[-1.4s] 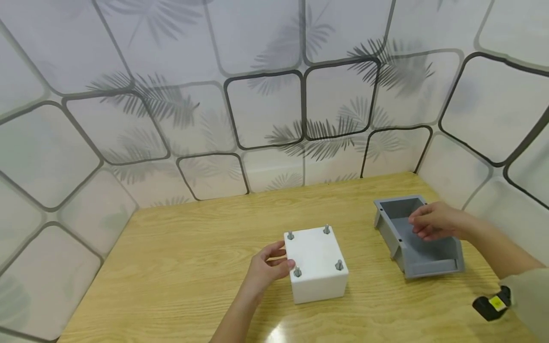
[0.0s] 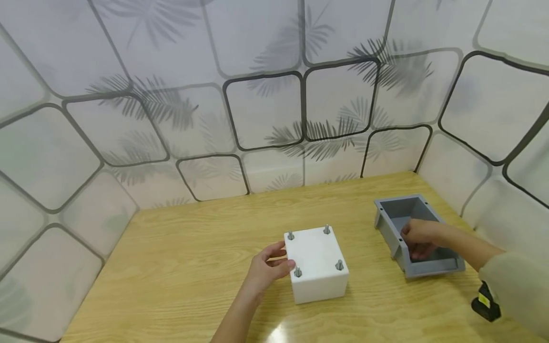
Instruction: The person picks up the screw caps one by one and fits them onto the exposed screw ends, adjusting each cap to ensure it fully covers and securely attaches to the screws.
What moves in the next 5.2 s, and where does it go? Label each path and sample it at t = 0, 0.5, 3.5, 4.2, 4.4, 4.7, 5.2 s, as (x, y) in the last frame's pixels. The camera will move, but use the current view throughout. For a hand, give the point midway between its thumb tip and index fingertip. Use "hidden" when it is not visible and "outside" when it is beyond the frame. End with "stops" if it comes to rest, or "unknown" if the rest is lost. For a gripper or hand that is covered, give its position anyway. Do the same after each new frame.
gray plastic bin: (416, 238) (416, 239) (403, 241) stops
right hand: (403, 245) (399, 251) (380, 233) (377, 238) stops

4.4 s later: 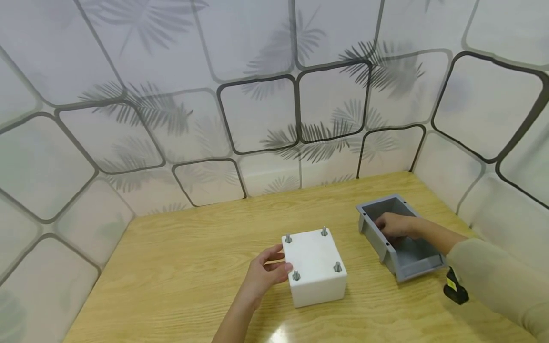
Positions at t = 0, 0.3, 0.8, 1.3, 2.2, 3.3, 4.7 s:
right hand: (374, 237) (378, 235) (374, 235) (378, 236) (378, 228) (383, 216) (356, 218)

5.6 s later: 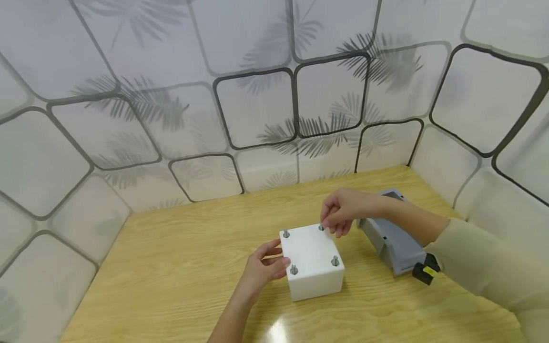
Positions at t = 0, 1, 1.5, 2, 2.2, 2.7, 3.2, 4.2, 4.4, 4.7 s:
right hand: (323, 225) (296, 232) (285, 226) (283, 229) stops

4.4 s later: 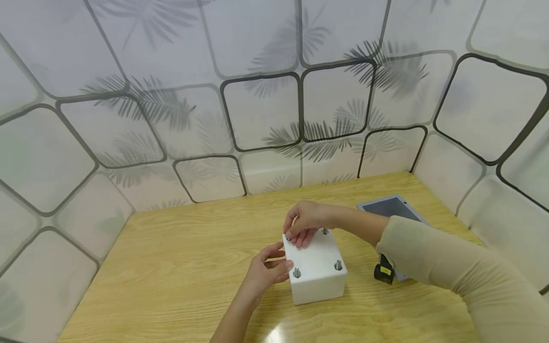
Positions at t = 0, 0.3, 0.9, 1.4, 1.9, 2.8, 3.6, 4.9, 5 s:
right hand: (286, 236) (285, 232) (287, 226) (287, 221) (293, 216) (304, 210) (310, 207) (325, 212) (325, 214)

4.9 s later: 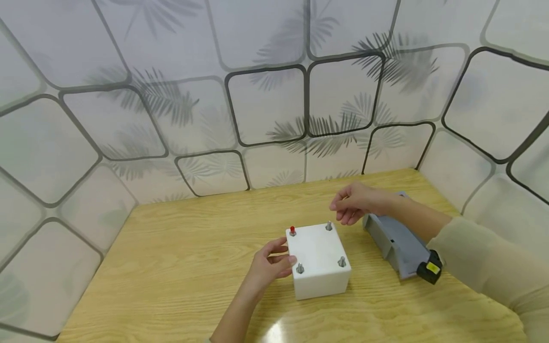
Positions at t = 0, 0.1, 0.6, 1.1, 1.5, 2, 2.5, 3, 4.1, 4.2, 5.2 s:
right hand: (331, 209) (332, 211) (336, 211) (343, 211) (348, 208) (355, 205) (365, 201) (375, 197) (378, 216) (378, 217) (378, 229)

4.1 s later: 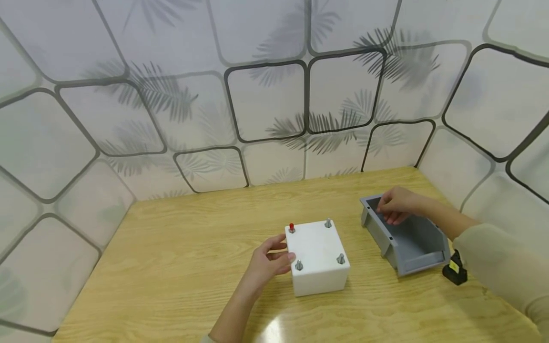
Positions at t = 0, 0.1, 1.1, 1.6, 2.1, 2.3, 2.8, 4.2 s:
right hand: (378, 214) (378, 214) (378, 227) stops

